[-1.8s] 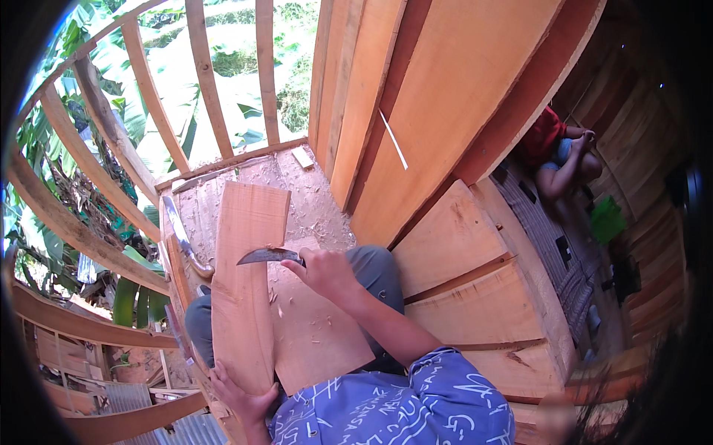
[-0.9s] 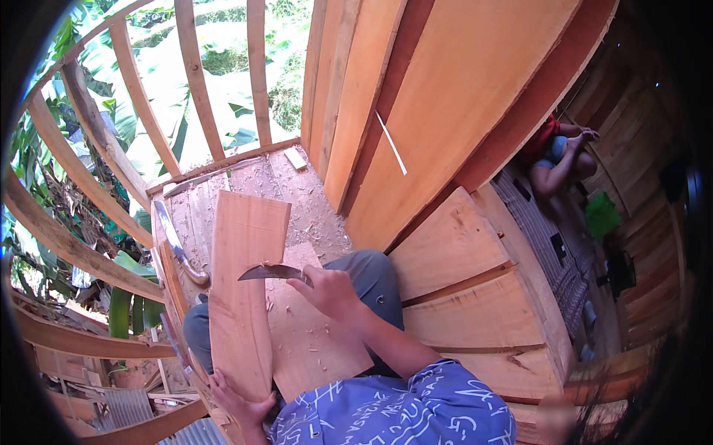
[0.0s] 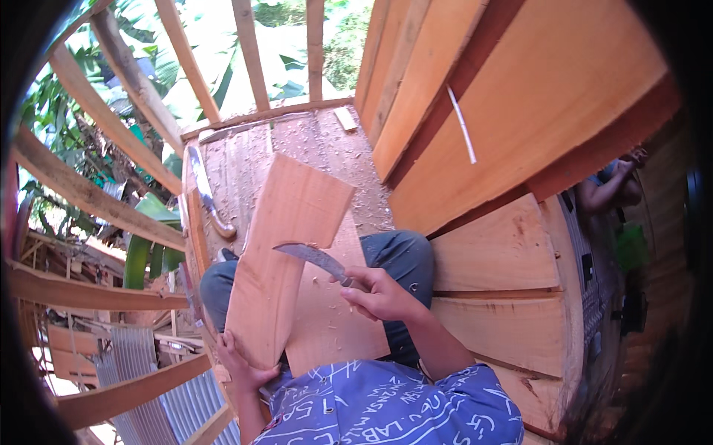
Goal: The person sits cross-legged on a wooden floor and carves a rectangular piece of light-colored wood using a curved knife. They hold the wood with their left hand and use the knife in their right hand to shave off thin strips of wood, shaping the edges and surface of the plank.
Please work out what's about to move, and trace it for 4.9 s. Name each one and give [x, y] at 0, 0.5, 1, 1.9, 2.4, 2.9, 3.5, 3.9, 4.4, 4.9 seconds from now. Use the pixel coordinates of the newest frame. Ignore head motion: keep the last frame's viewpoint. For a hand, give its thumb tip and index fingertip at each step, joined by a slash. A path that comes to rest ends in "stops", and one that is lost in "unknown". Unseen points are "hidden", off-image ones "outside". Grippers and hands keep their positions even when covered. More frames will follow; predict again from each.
notched light wooden plank: [276, 265] [282, 260] [293, 258] [293, 261] [296, 254] [297, 246] [291, 248] [290, 250] [285, 251] [271, 243]
curved carving knife: [321, 259] [328, 263] [313, 297] [310, 310] [317, 302] [360, 225] [314, 280] [343, 231] [313, 292] [314, 264]
left hand: [279, 366]/[227, 332] [286, 365]/[234, 333] [285, 366]/[233, 331] [287, 370]/[233, 334] [288, 370]/[233, 333] [290, 371]/[233, 335] [288, 368]/[232, 334] [289, 366]/[232, 332] [290, 363]/[231, 332] [291, 355]/[233, 329]
right hand: [342, 291]/[332, 284] [353, 287]/[345, 286] [341, 306]/[337, 304] [322, 318]/[341, 314] [321, 307]/[347, 296] [343, 247]/[372, 247] [315, 286]/[344, 275] [335, 248]/[363, 249] [317, 296]/[342, 286] [317, 266]/[346, 257]

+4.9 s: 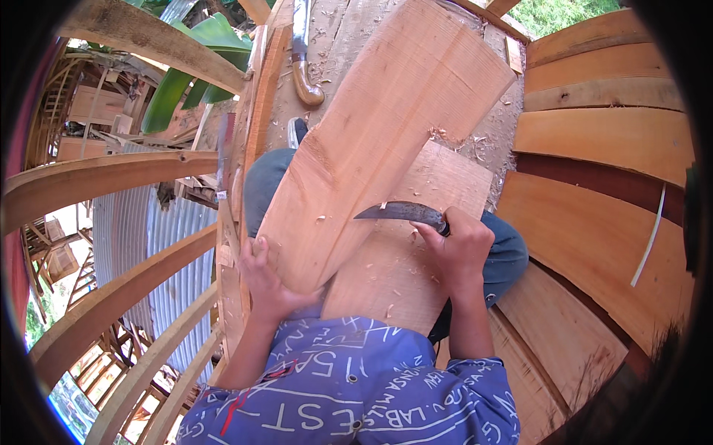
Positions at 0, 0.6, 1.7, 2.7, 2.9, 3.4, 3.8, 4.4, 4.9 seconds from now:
notched light wooden plank: [365, 145] [369, 147] [334, 141] [375, 178] [387, 190] [399, 214] [401, 213] [406, 211] [408, 208]
curved carving knife: [412, 211] [381, 239] [425, 206] [487, 139] [507, 162] [449, 224] [452, 220] [431, 241] [451, 235]
left hand: [320, 288]/[267, 240] [316, 291]/[262, 239] [279, 310]/[249, 226] [280, 360]/[301, 270] [303, 349]/[301, 262] [312, 335]/[301, 264] [307, 339]/[298, 263] [303, 341]/[296, 265] [302, 342]/[297, 263]
right hand: [417, 219]/[451, 226] [384, 252]/[420, 250] [422, 232]/[430, 240] [472, 161]/[469, 168] [482, 184]/[480, 186] [448, 242]/[466, 252] [453, 236]/[478, 250] [445, 250]/[468, 265] [457, 248]/[476, 266]

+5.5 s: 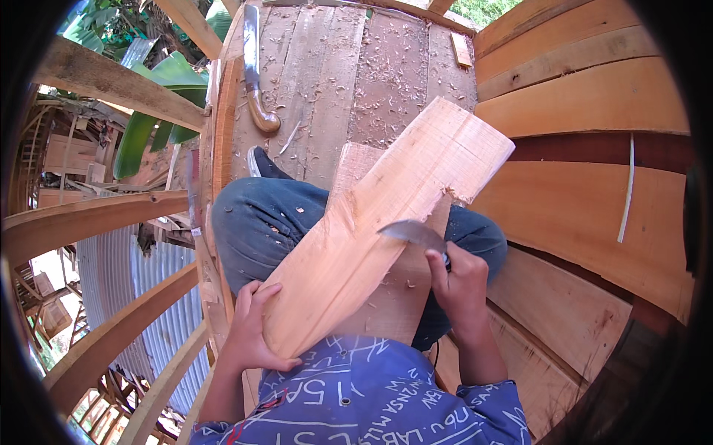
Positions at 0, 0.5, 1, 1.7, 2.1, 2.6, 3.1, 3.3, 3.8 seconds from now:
curved carving knife: [421, 235] [422, 224] [428, 228] [421, 225] [418, 225] [431, 223] [430, 226] [449, 211] [386, 263]
left hand: [299, 364]/[276, 290] [299, 364]/[278, 291] [289, 367]/[275, 291] [290, 367]/[277, 291] [288, 368]/[275, 291] [288, 369]/[274, 292] [287, 368]/[273, 290] [289, 369]/[273, 291] [278, 368]/[269, 288]
right hand: [419, 257]/[448, 268] [430, 244]/[452, 260] [424, 256]/[451, 270] [437, 278]/[428, 267] [424, 283]/[422, 263] [442, 290]/[423, 281] [439, 285]/[438, 269] [454, 271]/[441, 271] [415, 298]/[414, 296]

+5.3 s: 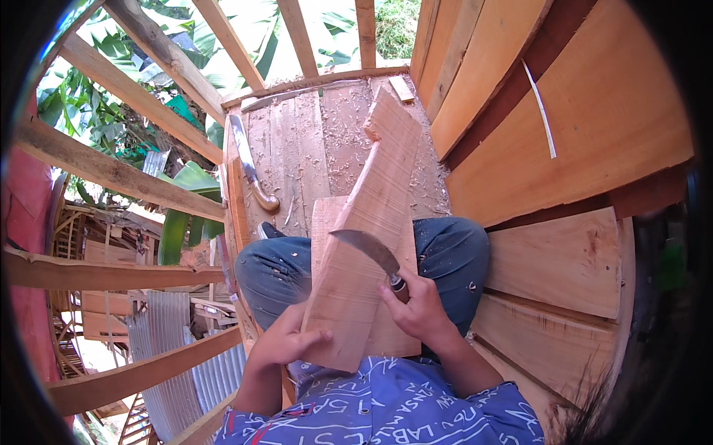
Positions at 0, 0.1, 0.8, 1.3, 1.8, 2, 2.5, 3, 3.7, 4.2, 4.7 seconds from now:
notched light wooden plank: [368, 228] [367, 226] [390, 256] [375, 242] [378, 244] [379, 246] [373, 244] [389, 252] [372, 251] [378, 256] [371, 257]
curved carving knife: [374, 250] [354, 270] [414, 214] [371, 297] [377, 300] [382, 297] [384, 280] [420, 203] [423, 281] [408, 306] [415, 294]
left hand: [334, 337]/[339, 311] [338, 334]/[342, 308] [352, 364]/[355, 332] [338, 356]/[335, 319] [351, 355]/[341, 321] [353, 355]/[343, 318] [352, 354]/[340, 321] [350, 361]/[344, 331] [335, 349]/[341, 304] [344, 344]/[336, 297] [346, 343]/[337, 294]
right hand: [383, 290]/[393, 282] [377, 299]/[383, 287] [411, 231]/[427, 254] [375, 308]/[407, 307] [380, 310]/[417, 301] [381, 305]/[422, 292] [380, 290]/[421, 278] [422, 224]/[436, 250] [424, 298]/[440, 309] [412, 315]/[446, 321] [421, 303]/[460, 309]

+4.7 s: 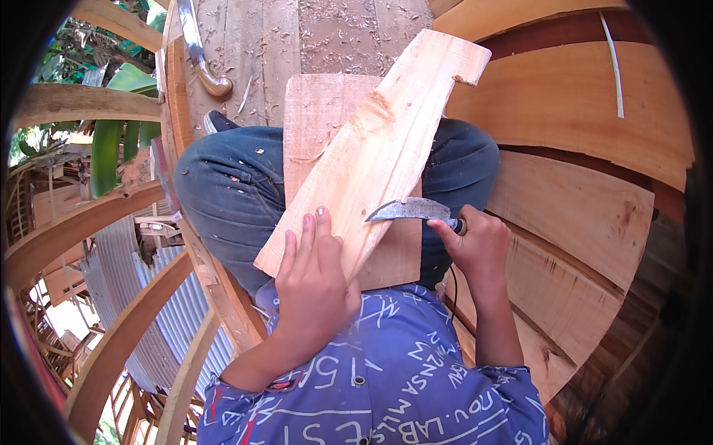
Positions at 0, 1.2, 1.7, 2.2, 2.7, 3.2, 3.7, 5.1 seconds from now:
notched light wooden plank: [373, 158] [374, 138] [371, 128] [368, 124] [368, 121] [364, 118] stops
curved carving knife: [417, 208] [375, 206] [383, 182] [386, 173] [380, 176] [363, 197] [373, 181] [377, 170]
left hand: [336, 274]/[327, 210] [304, 276]/[313, 217] [309, 274]/[316, 208] [312, 275]/[316, 206] [306, 275]/[311, 207] [298, 273]/[304, 209] stops
right hand: [426, 221]/[467, 234] [387, 227]/[409, 224] [392, 197]/[431, 205] [394, 187]/[434, 195] [398, 212]/[416, 212] [401, 238]/[391, 235] [405, 235]/[392, 233] [403, 230]/[392, 232]

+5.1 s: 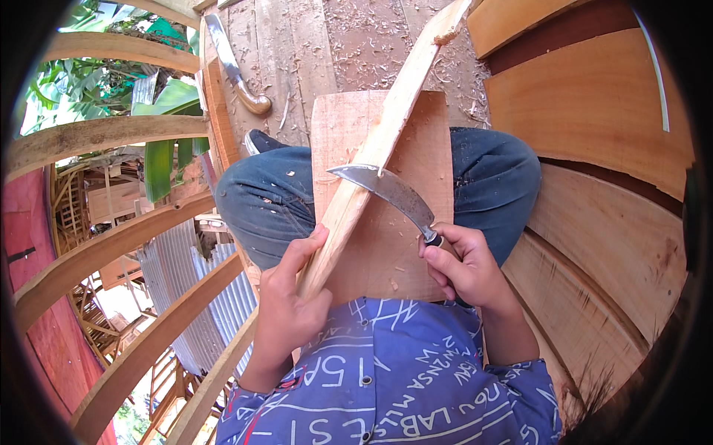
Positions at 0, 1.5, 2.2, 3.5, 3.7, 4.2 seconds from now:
notched light wooden plank: [381, 142] [375, 146] [374, 146] [366, 153] [363, 153] [378, 151]
curved carving knife: [399, 196] [392, 205] [388, 205] [388, 208] [379, 222] [405, 182]
right hand: [421, 259]/[413, 258] [431, 247]/[420, 253] [424, 257]/[411, 256] [428, 247]/[417, 242] [429, 238]/[420, 234] [421, 213]/[434, 215]

